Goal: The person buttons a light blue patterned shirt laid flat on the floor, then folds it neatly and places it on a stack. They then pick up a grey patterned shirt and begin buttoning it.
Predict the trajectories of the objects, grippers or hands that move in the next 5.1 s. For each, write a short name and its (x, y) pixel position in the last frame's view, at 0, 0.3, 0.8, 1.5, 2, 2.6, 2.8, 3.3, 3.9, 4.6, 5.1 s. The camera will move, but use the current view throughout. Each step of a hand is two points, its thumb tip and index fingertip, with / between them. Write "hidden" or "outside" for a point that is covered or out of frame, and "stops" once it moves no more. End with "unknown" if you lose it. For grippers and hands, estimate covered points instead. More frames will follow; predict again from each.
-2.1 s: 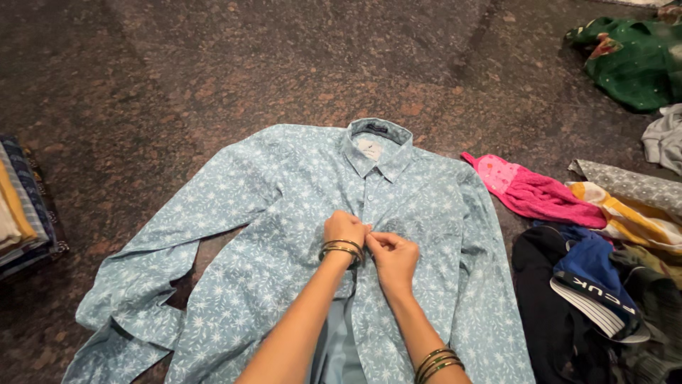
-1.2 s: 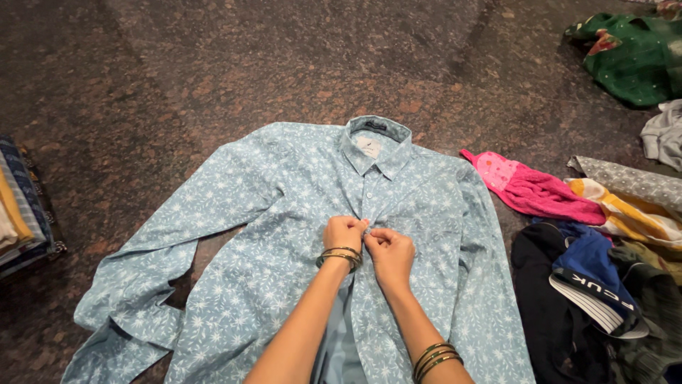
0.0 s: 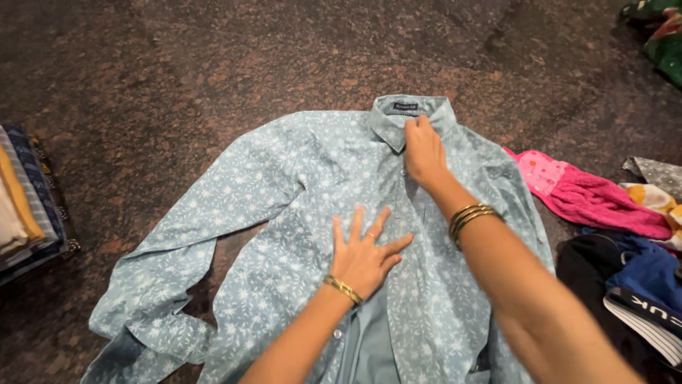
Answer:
light blue floral shirt: (378, 251) (374, 267) (357, 261) (364, 266) (361, 261) (360, 274) (362, 274) (359, 269) (362, 269) (365, 266) (359, 263)
left hand: (402, 259)/(411, 233) (385, 269)/(390, 230) (311, 260)/(308, 253) outside (348, 304)/(323, 284) (335, 331)/(338, 310) (361, 368)/(361, 343) (358, 251)/(364, 247) (368, 280)/(369, 278) (371, 261)/(364, 263) (368, 260)/(368, 262)
right hand: (408, 142)/(411, 131) (404, 225)/(412, 213) (442, 287)/(442, 273) (493, 288)/(484, 275) (406, 319)/(400, 321) (455, 314)/(450, 306) (414, 336)/(414, 318) (364, 278)/(379, 264) (391, 273)/(391, 276) (380, 275)/(381, 277) (381, 275)/(378, 273)

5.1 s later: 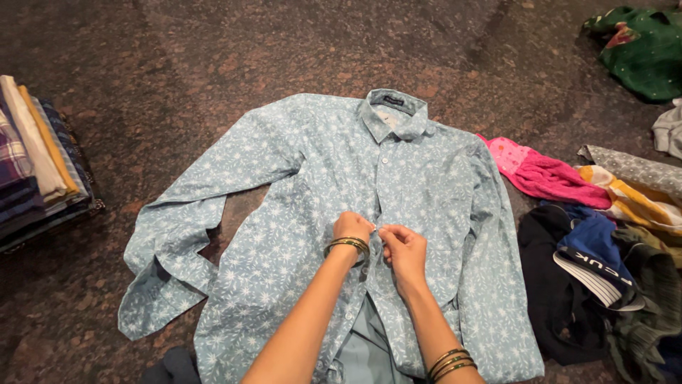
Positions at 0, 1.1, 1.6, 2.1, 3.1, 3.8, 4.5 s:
light blue floral shirt: (362, 226) (364, 225) (364, 223) (365, 224) (367, 212) (369, 221) (378, 219)
left hand: (370, 226)/(370, 227) (372, 226)/(371, 225) (373, 222)/(370, 223) (380, 221)/(372, 231) (386, 262)/(389, 210) (360, 345)/(366, 325) (396, 316)/(396, 315)
right hand: (382, 232)/(380, 231) (377, 233)/(379, 233) (378, 235)/(381, 230) (383, 229)/(380, 226) (384, 180)/(399, 147) (465, 284)/(461, 264) (445, 313)/(442, 273)

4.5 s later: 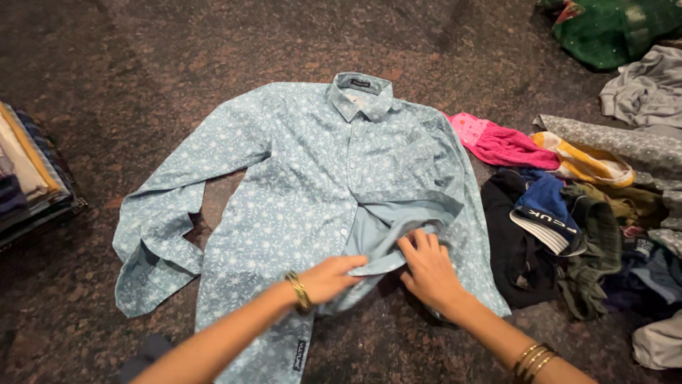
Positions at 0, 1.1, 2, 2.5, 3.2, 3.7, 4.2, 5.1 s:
light blue floral shirt: (341, 194) (337, 179) (331, 164) (329, 173) (335, 184) (329, 188) (326, 191) (312, 198)
left hand: (362, 281)/(363, 280) (258, 143)/(248, 127) (294, 248)/(301, 233) (259, 266)/(291, 251) (268, 233)/(276, 218) (311, 254)/(313, 245) (309, 268)/(314, 254) (287, 267)/(282, 263)
right hand: (406, 274)/(400, 238) (424, 149)/(443, 137) (373, 289)/(377, 250) (442, 255)/(426, 248) (453, 230)/(447, 218) (350, 301)/(345, 279) (373, 269)/(358, 253) (305, 243)/(306, 249)

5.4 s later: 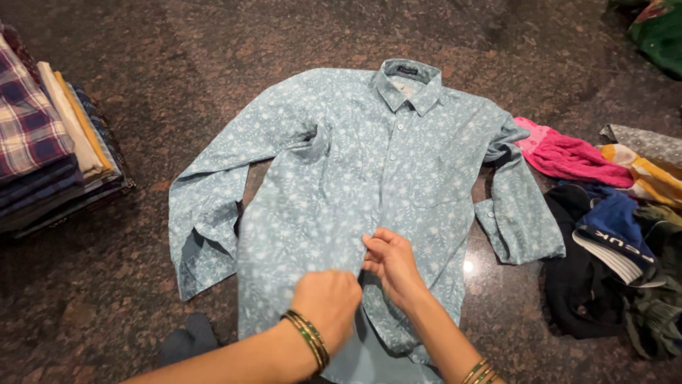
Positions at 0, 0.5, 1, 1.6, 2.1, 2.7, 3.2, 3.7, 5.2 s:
left hand: (344, 305)/(341, 295) (364, 246)/(372, 215) (365, 266)/(369, 237) (372, 229)/(372, 228) (373, 230)/(370, 228) (371, 224)/(365, 226) (366, 225)/(366, 228) (371, 233)/(370, 234) (372, 229)/(372, 230)
right hand: (367, 236)/(372, 242) (394, 319)/(390, 312) (369, 249)/(371, 253) (394, 230)/(392, 233) (386, 233)/(383, 235) (381, 239)/(388, 242) (380, 239)/(378, 238) stops

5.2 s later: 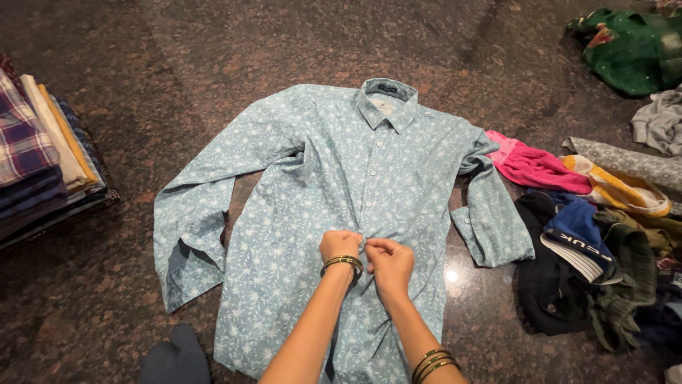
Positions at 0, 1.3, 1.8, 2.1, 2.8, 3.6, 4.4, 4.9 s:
light blue floral shirt: (354, 205) (356, 201) (361, 198) (373, 154) (362, 177) (355, 180) stops
left hand: (357, 236)/(357, 237) (362, 233)/(357, 235) (307, 195)/(285, 173) (318, 150)/(297, 115) (363, 269)/(360, 235) (360, 218)/(356, 218) (363, 218)/(357, 221) (359, 220)/(361, 220)
right hand: (368, 245)/(367, 242) (367, 237)/(363, 239) (414, 210)/(425, 204) (439, 157)/(473, 137) (397, 293)/(397, 282) (375, 218)/(376, 218) (369, 222)/(368, 226) (368, 222)/(368, 223)

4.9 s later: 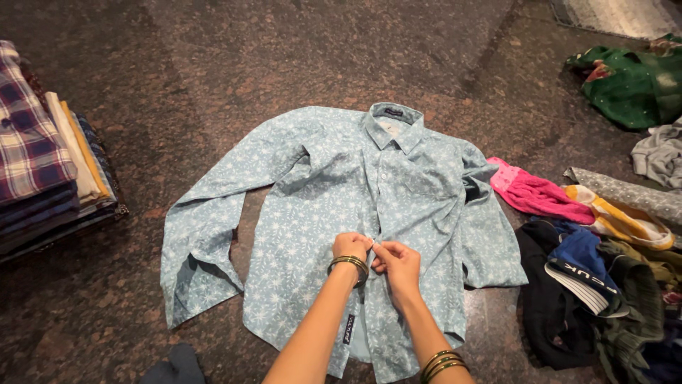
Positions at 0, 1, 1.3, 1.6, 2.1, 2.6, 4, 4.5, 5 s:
left hand: (367, 242)/(369, 242) (368, 244)/(370, 243) (367, 243)/(370, 243) (366, 237)/(363, 247) (366, 239)/(363, 241) (366, 237)/(364, 249) (370, 242)/(366, 244) (369, 238)/(370, 246) (368, 249)/(353, 233)

